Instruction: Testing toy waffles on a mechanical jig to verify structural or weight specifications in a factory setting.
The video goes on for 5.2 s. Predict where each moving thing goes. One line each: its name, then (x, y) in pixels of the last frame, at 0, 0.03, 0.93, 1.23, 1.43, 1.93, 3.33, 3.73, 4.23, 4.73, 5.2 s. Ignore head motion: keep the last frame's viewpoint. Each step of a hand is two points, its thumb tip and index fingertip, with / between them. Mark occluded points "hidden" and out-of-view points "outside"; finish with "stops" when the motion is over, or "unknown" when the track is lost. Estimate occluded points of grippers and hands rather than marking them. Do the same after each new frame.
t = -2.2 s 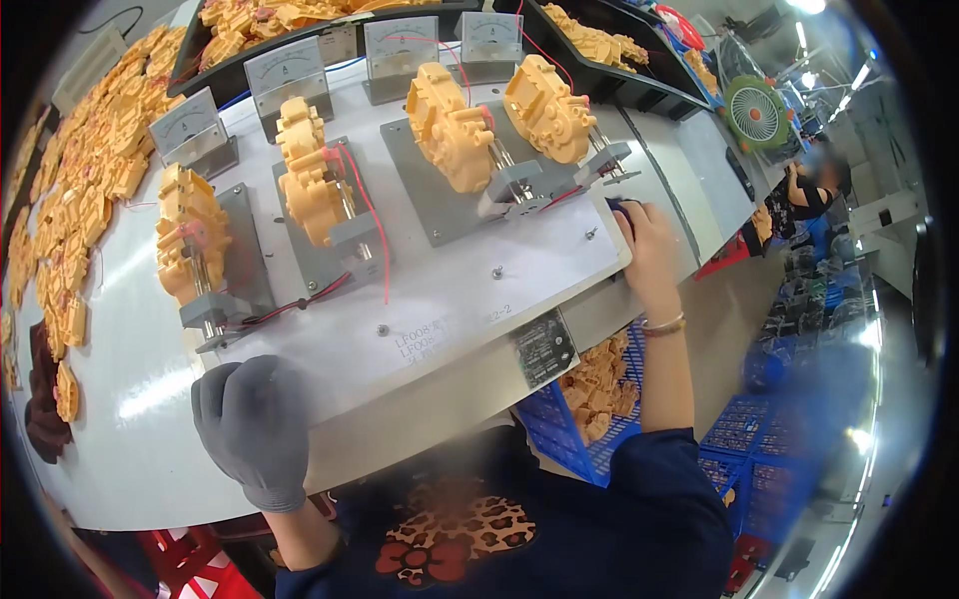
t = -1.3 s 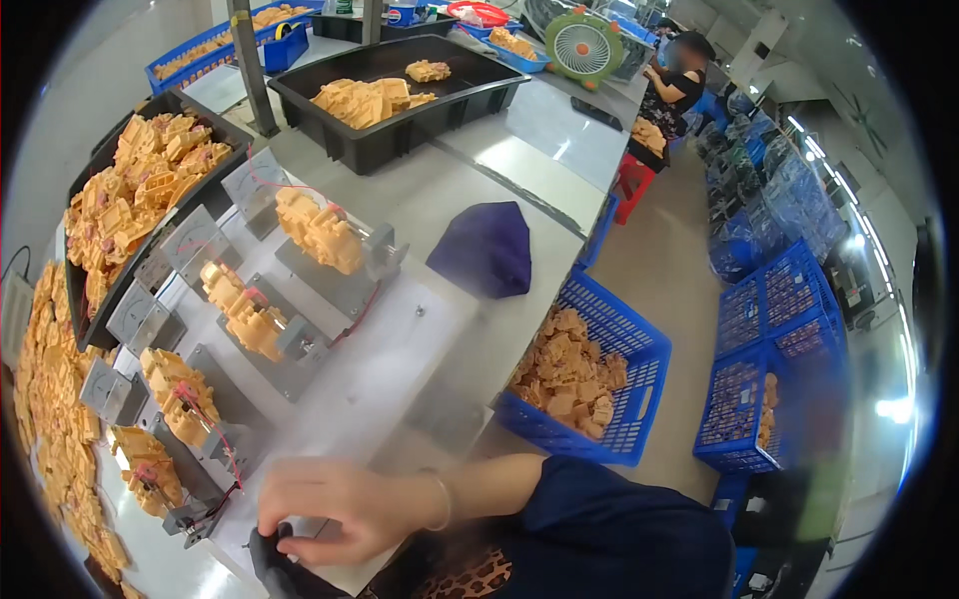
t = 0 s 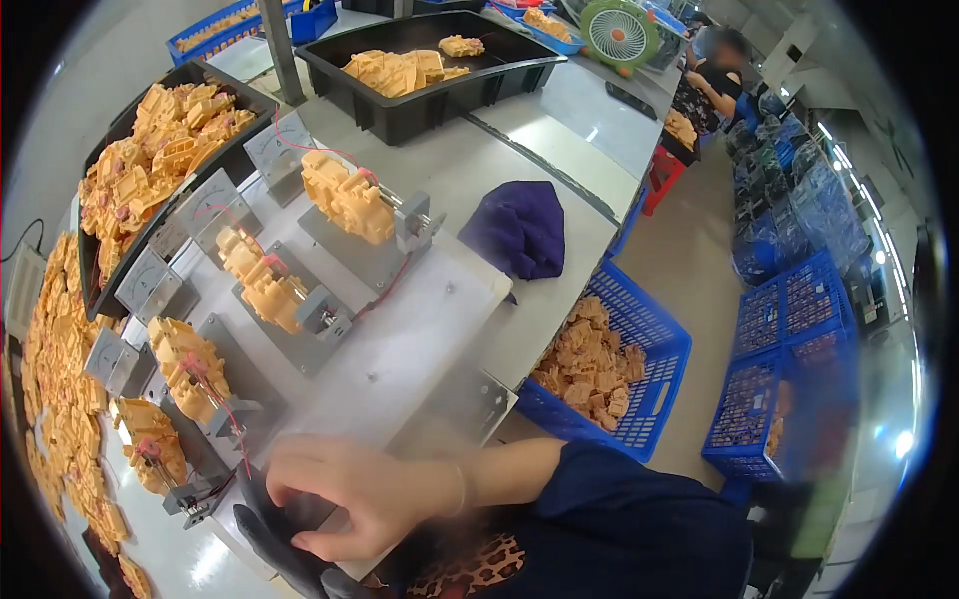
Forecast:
left hand: (292, 516)/(263, 489) (296, 518)/(268, 488) (312, 554)/(259, 482) (321, 554)/(255, 481) (312, 552)/(263, 479) (315, 544)/(285, 477) (312, 462)/(303, 468) (268, 532)/(252, 532) (262, 529)/(260, 538) (253, 535)/(247, 527) (260, 527)/(241, 516)
right hand: (305, 534)/(291, 499) (307, 535)/(293, 500) (314, 536)/(314, 518) (315, 537)/(316, 516) (317, 541)/(315, 517) (321, 542)/(323, 516) (455, 282)/(463, 276) (476, 295)/(484, 282) (310, 482)/(317, 472) (317, 481)/(313, 467) (307, 474)/(318, 462)

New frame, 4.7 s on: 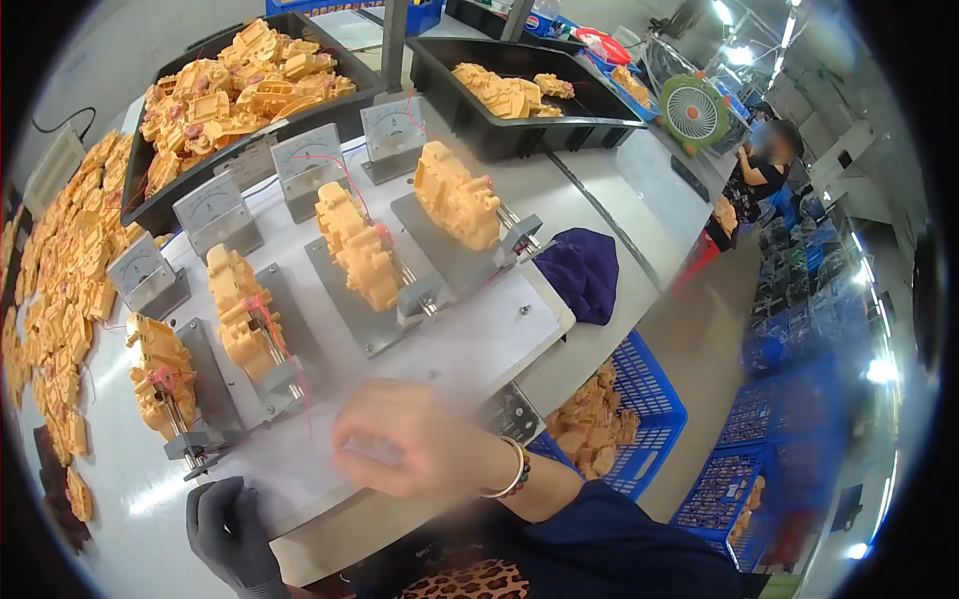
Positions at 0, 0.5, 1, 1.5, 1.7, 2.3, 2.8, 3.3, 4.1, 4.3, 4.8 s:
left hand: (238, 499)/(235, 488) (249, 492)/(232, 476) (256, 492)/(248, 491) (254, 490)/(248, 495) (242, 493)/(237, 483) (236, 487)/(231, 478) (247, 487)/(242, 489) stops
right hand: (345, 462)/(345, 447) (339, 452)/(354, 443) (340, 451)/(347, 439) (336, 453)/(352, 441) (337, 454)/(353, 441) (339, 458)/(347, 444) (328, 447)/(340, 434) (324, 452)/(333, 441) (341, 445)/(348, 434) stops

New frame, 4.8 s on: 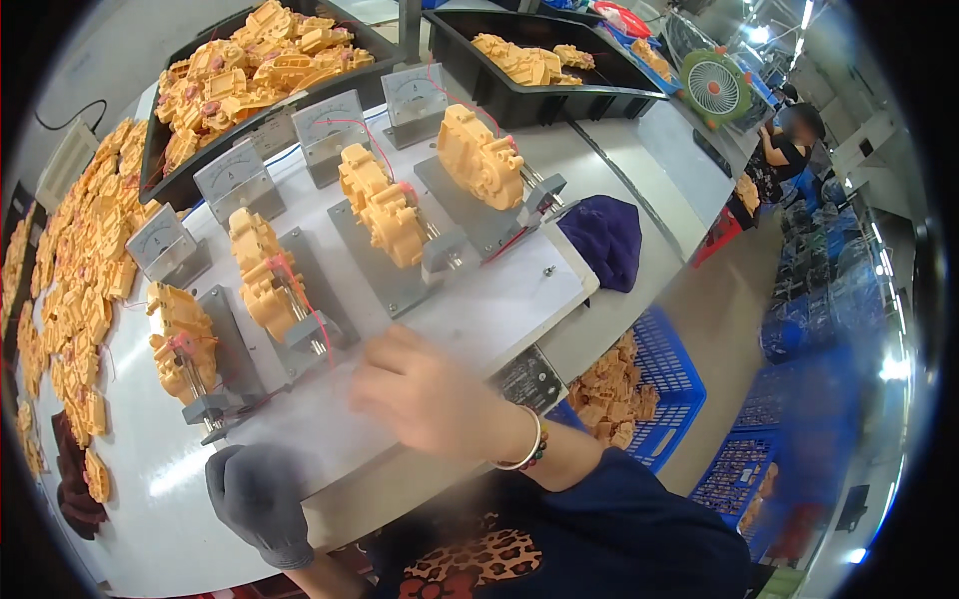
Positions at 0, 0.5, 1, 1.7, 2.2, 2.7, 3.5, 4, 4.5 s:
orange plastic gearbox with red wire: (265, 274) (265, 274) (265, 274) (228, 18) hidden hidden hidden hidden hidden
left hand: (268, 460)/(262, 458) (268, 459)/(260, 457) (250, 467)/(241, 447) (208, 10)/outside (325, 492)/(315, 478) (267, 450)/(263, 455) stops
right hand: (362, 407)/(371, 401) (361, 405)/(366, 399) (355, 417)/(333, 353) (378, 422)/(320, 356) (452, 343)/(450, 327) (462, 334)/(474, 331) (470, 330)/(473, 324) (467, 324)/(466, 316) (465, 326)/(465, 315)

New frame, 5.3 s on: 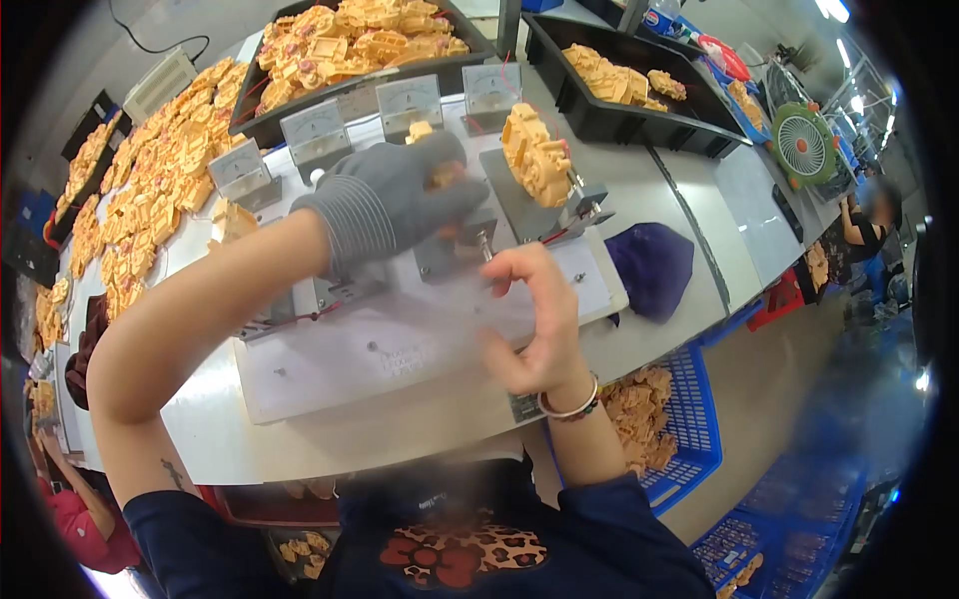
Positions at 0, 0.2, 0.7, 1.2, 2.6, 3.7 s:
orange plastic gearbox with red wire: (436, 172) (414, 70) hidden hidden hidden hidden
orange plastic gearbox with red wire: (536, 154) (536, 154) (536, 154) (536, 154) (536, 154) (557, 114)
left hand: (471, 192)/(458, 169) (426, 47)/(415, 31) (329, 324)/(327, 287) (270, 384)/(269, 375) (283, 375)/(281, 366) (581, 122)/(547, 96)
right hand: (490, 327)/(488, 268) (485, 330)/(485, 266) (562, 291)/(576, 267) (583, 283)/(594, 282) (590, 276)/(590, 269) (575, 277)/(600, 234)

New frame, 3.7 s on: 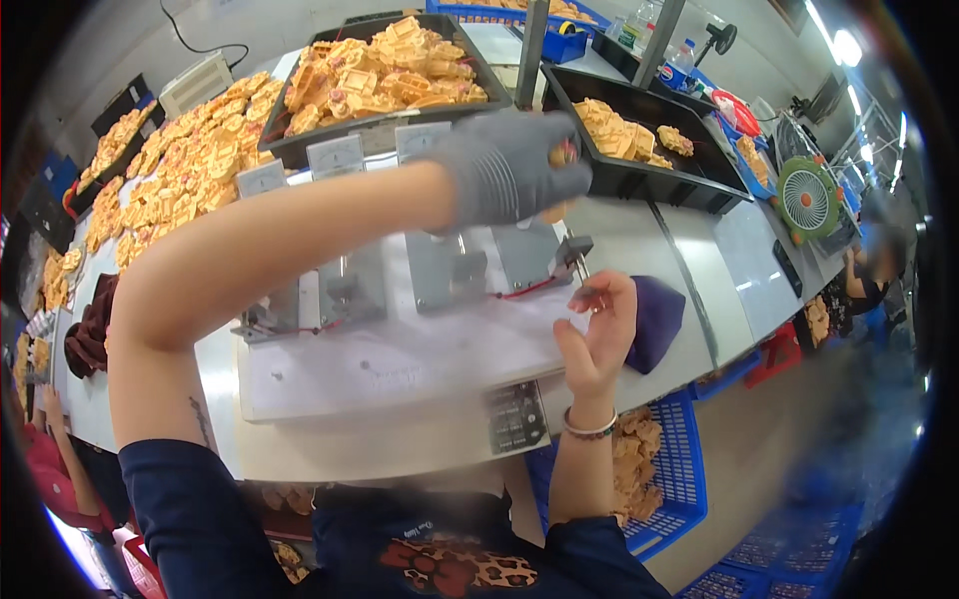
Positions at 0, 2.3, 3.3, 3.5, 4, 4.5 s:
orange plastic gearbox with red wire: (252, 261) (252, 261) (252, 256) (248, 231) (267, 564) hidden
left hand: (576, 177)/(550, 150) (272, 379)/(268, 365) (243, 284)/(244, 250) (249, 236)/(249, 233) (261, 555)/(259, 550) (154, 509)/(149, 507)
right hand: (560, 322)/(587, 283) (405, 364)/(408, 357) (269, 400)/(270, 295) (288, 409)/(251, 329) (379, 454)/(381, 384) (392, 437)/(383, 399)

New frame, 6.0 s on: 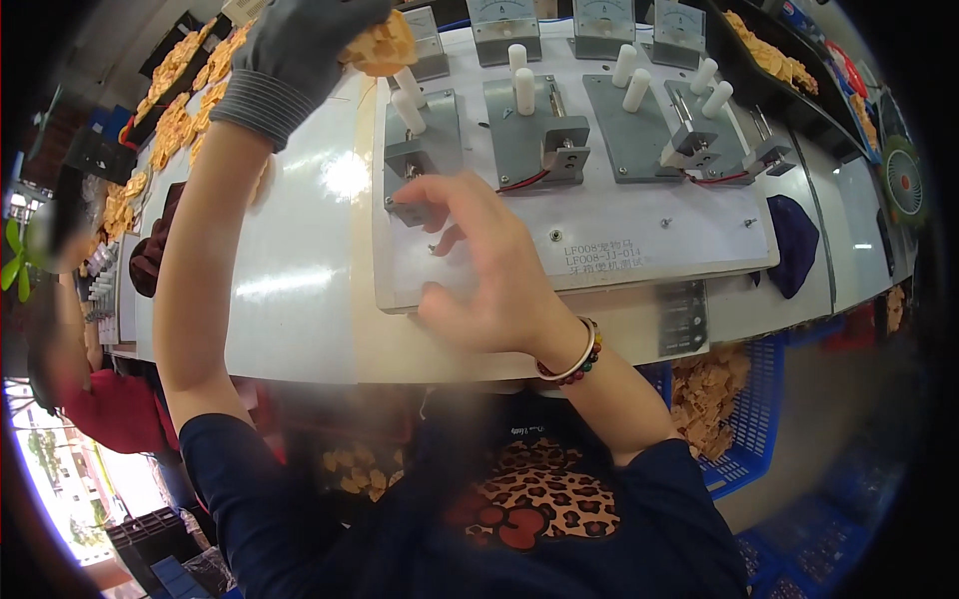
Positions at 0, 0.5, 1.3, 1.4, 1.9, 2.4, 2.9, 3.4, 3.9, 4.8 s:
orange plastic gearbox with red wire: (375, 37) (381, 42) (401, 106) stops
orange plastic gearbox with red wire: hidden (254, 166) (254, 166) (254, 159) (297, 97) (502, 20) (533, 87) (523, 84) stops
orange plastic gearbox with red wire: hidden hidden hidden hidden hidden hidden hidden (271, 101) (277, 111) (360, 98)
left hand: (345, 24)/(370, 17) (362, 27)/(393, 21) (255, 129)/(227, 113) (267, 171)/(241, 156) (289, 124)/(296, 72) (456, 41)/(457, 12) (467, 113)/(530, 59) (306, 126)/(271, 109) (302, 113)/(264, 113) (388, 40)/outside
right hand: (433, 278)/(412, 204) (432, 280)/(410, 204) (525, 298)/(534, 193) (581, 275)/(601, 182) (555, 228)/(569, 146) (567, 253)/(563, 186) (569, 260)/(563, 189) (553, 239)/(586, 137) (552, 240)/(589, 141) (674, 191)/(705, 139)

